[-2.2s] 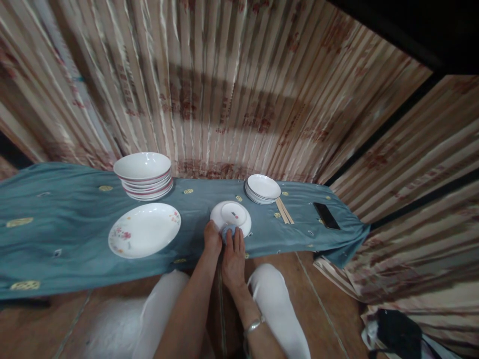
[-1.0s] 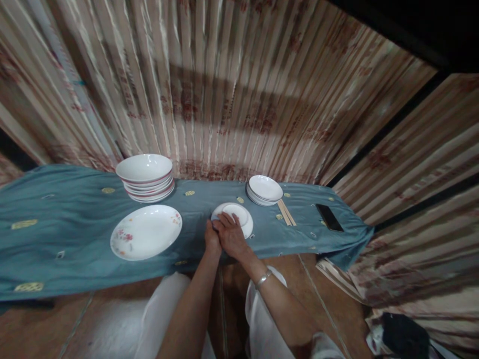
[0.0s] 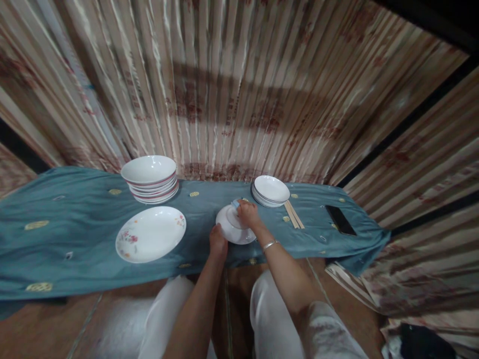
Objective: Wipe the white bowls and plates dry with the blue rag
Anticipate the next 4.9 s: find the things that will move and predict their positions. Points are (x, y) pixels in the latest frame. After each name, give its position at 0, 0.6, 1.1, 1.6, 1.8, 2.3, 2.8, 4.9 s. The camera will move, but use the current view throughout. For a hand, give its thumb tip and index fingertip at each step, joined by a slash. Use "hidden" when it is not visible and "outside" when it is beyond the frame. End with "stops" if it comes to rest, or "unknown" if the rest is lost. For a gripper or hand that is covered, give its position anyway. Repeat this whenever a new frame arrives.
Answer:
white floral plate: (237, 223) (237, 224) (237, 224) (240, 221) (242, 220) (247, 214) (252, 213) (240, 204)
blue rag: (237, 205) (252, 212) (257, 224) (261, 227) (262, 227) (261, 222) (257, 201) (246, 230)
right hand: (240, 207)/(236, 203) (255, 216)/(253, 210) (258, 233)/(256, 221) (266, 231)/(262, 226) (267, 229)/(263, 224) (266, 225)/(261, 219) (260, 215)/(256, 198) (246, 223)/(244, 221)

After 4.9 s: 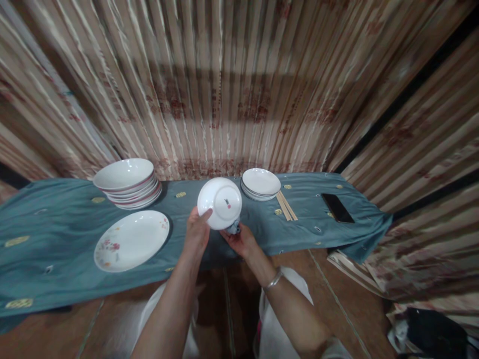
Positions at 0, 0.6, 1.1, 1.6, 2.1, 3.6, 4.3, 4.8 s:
white floral plate: (220, 203) (225, 205) (232, 216) (233, 221) stops
blue rag: (234, 228) (227, 229) (258, 209) (254, 214) (248, 209) (211, 213) (221, 238) (240, 231)
left hand: (214, 208)/(209, 202) (225, 219)/(223, 215) (232, 233)/(241, 231) (232, 245)/(242, 243) (213, 226)/(208, 218) (203, 222)/(209, 220) (210, 224)/(207, 221) (217, 229)/(213, 221)
right hand: (233, 221)/(231, 220) (227, 225)/(227, 228) (259, 209)/(257, 208) (259, 218)/(252, 210) (252, 210)/(246, 206) (218, 222)/(208, 218) (232, 243)/(224, 246) (251, 235)/(242, 236)

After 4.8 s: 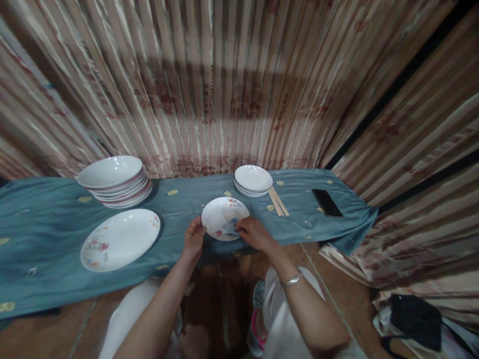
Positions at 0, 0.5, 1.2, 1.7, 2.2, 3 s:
white floral plate: (225, 218) (225, 219) (226, 219) (226, 221) (228, 217) (246, 172)
blue rag: (232, 227) (236, 207) (240, 207) (249, 215) (250, 212) (258, 201)
left hand: (208, 226)/(205, 218) (208, 227)/(206, 217) (209, 227)/(207, 216) (209, 223)/(205, 219) (209, 222)/(204, 219) (231, 182)/(224, 180)
right hand: (243, 231)/(234, 232) (246, 213)/(238, 212) (247, 210)/(241, 204) (254, 216)/(249, 217) (254, 211)/(251, 217) (264, 196)/(263, 186)

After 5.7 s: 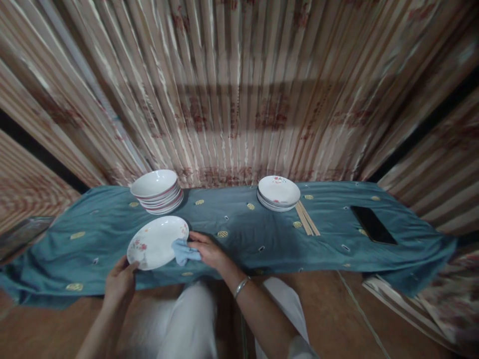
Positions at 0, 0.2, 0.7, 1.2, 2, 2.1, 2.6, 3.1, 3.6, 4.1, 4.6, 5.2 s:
white floral plate: (158, 242) (165, 242) (213, 225) (236, 225) (241, 226) stops
blue rag: (184, 251) (191, 250) (238, 234) (260, 234) (254, 223) (254, 224) (246, 236) (229, 227) (230, 214) (247, 206) (254, 223) (235, 232)
left hand: (143, 259)/(137, 251) (148, 257)/(142, 248) (198, 239)/(186, 229) (224, 238)/(212, 229) (227, 233)/(220, 224) (225, 231)/(220, 223) (226, 228)/(220, 220) (229, 227)/(222, 218) (232, 228)/(223, 217) stops
right hand: (185, 245)/(184, 233) (192, 243)/(188, 236) (241, 228)/(236, 220) (263, 228)/(258, 222) (261, 227)/(254, 225) (258, 229)/(253, 229) (250, 242)/(242, 241) (234, 234)/(223, 231) (233, 218)/(228, 212) (251, 214)/(247, 209) (260, 230)/(255, 227) (242, 239)/(235, 233)

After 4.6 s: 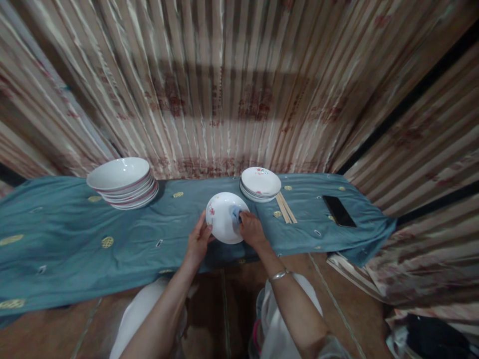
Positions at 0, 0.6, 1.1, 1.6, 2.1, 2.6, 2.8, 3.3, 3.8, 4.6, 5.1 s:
blue rag: (237, 215) (217, 225) (225, 206) (237, 216) (228, 229) (216, 215) (210, 214) (215, 208) (234, 201) (247, 217) (246, 227)
left hand: (215, 224)/(205, 211) (214, 224)/(206, 212) (216, 225)/(206, 212) (215, 225)/(206, 211) (214, 224)/(206, 211) (216, 229)/(206, 211) (215, 230)/(208, 212) (218, 233)/(210, 212) (220, 233)/(210, 212) (217, 234)/(207, 214) (215, 236)/(202, 217)
right hand: (242, 222)/(238, 219) (225, 232)/(218, 227) (230, 212)/(225, 207) (243, 221)/(239, 223) (237, 236)/(231, 233) (224, 221)/(218, 212) (215, 222)/(206, 210) (219, 207)/(211, 198) (237, 200)/(233, 192) (251, 218)/(248, 215) (251, 224)/(248, 222)

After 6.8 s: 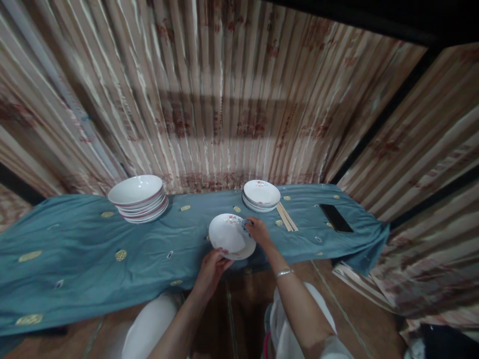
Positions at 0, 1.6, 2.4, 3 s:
blue rag: (245, 225) (243, 232) (243, 231) (243, 244)
left hand: (224, 248)/(226, 251) (215, 240)/(217, 237) (216, 244)/(217, 243) (218, 243)/(219, 243)
right hand: (248, 224)/(244, 220) (246, 232)/(243, 229) (245, 229)/(244, 226) (244, 238)/(246, 242)

